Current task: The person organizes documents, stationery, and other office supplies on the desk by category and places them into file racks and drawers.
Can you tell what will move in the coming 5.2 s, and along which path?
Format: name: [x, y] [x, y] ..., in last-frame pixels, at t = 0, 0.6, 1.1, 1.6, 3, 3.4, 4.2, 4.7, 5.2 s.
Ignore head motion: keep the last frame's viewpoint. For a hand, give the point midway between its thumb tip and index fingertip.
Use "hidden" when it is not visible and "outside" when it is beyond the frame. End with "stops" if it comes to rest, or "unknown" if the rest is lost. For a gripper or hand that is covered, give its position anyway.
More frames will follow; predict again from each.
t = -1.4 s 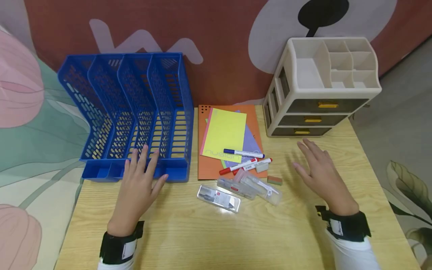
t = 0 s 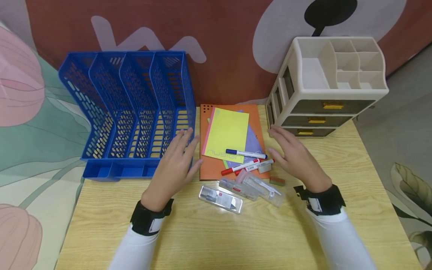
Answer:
yellow notebook with pink spine: [226, 135] [226, 135] [226, 135] [226, 135] [228, 134] [228, 134] [228, 121] [226, 125] [220, 130]
left hand: [202, 149] [216, 144] [218, 145] [220, 142] [214, 131] [219, 134] [217, 127] [216, 127] [217, 131]
right hand: [270, 141] [259, 139] [252, 137] [248, 137] [247, 137] [248, 135] [244, 129] [246, 127] [242, 131]

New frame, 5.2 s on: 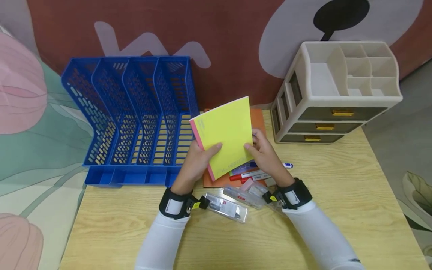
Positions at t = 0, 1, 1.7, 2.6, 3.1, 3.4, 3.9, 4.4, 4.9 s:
yellow notebook with pink spine: [225, 137] [209, 133] [148, 120] [157, 116] [165, 110] [171, 106] [174, 106] [177, 104] [181, 107]
left hand: [221, 138] [205, 138] [151, 128] [159, 124] [167, 118] [171, 114] [174, 111] [180, 110] [183, 113]
right hand: [247, 137] [249, 146] [261, 145] [266, 149] [266, 150] stops

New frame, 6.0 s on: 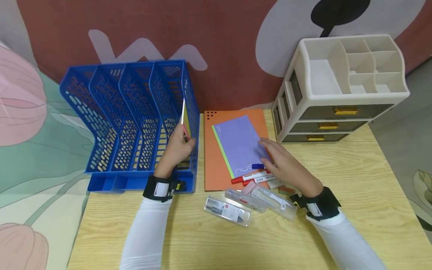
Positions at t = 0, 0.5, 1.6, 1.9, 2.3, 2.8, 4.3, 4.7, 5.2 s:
purple notebook with green spine: [239, 146] [239, 146] [239, 146] [239, 146] [239, 146] [239, 146] [236, 147] [233, 149] [228, 149]
left hand: [193, 132] [192, 125] [178, 126] [180, 141] [204, 154] [220, 151] [213, 144] [217, 141] [218, 137]
right hand: [262, 152] [261, 151] [261, 145] [262, 143] [263, 143] [263, 142] [257, 141] [254, 142] [251, 142]

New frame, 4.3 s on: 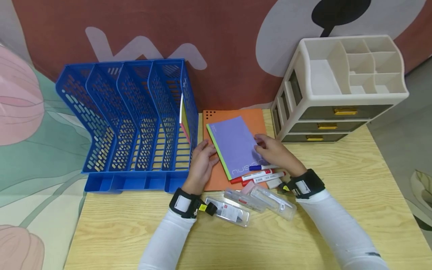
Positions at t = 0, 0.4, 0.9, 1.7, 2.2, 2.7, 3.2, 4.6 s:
purple notebook with green spine: [236, 147] [232, 149] [227, 149] [227, 146] [227, 145] [216, 145] [192, 150] [137, 129]
left hand: [212, 144] [216, 141] [218, 137] [222, 141] [223, 146] [209, 155] [187, 160] [134, 136]
right hand: [257, 141] [253, 142] [250, 142] [248, 148] [244, 146] [243, 152] [248, 148] [272, 160]

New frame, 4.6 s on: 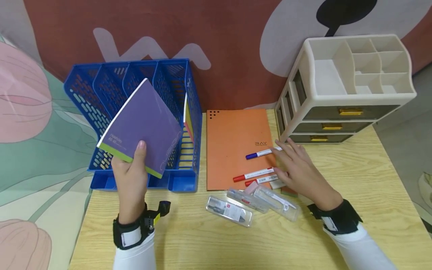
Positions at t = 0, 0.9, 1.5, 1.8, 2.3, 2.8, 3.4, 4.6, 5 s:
purple notebook with green spine: [142, 128] [162, 113] [170, 107] [174, 104] [176, 106] [180, 118] [182, 121] stops
left hand: [139, 134] [162, 117] [171, 112] [175, 109] [178, 110] [187, 127] [192, 132] [191, 125] [189, 124]
right hand: [275, 160] [281, 160] [285, 161] [285, 161] [284, 161] [284, 162] [284, 161] [289, 161] [289, 161]

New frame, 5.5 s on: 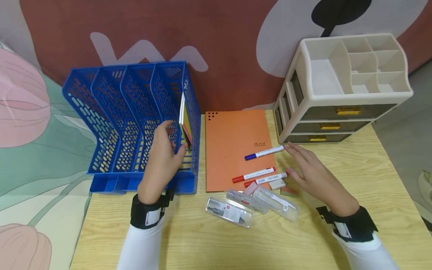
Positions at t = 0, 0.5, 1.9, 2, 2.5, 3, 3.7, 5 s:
left hand: [180, 132] [208, 146] [219, 147] [218, 147] [216, 149] [217, 151] [214, 147] [222, 141]
right hand: [289, 159] [284, 153] [265, 149] [265, 150] [265, 153] [262, 154] [261, 159] [266, 153]

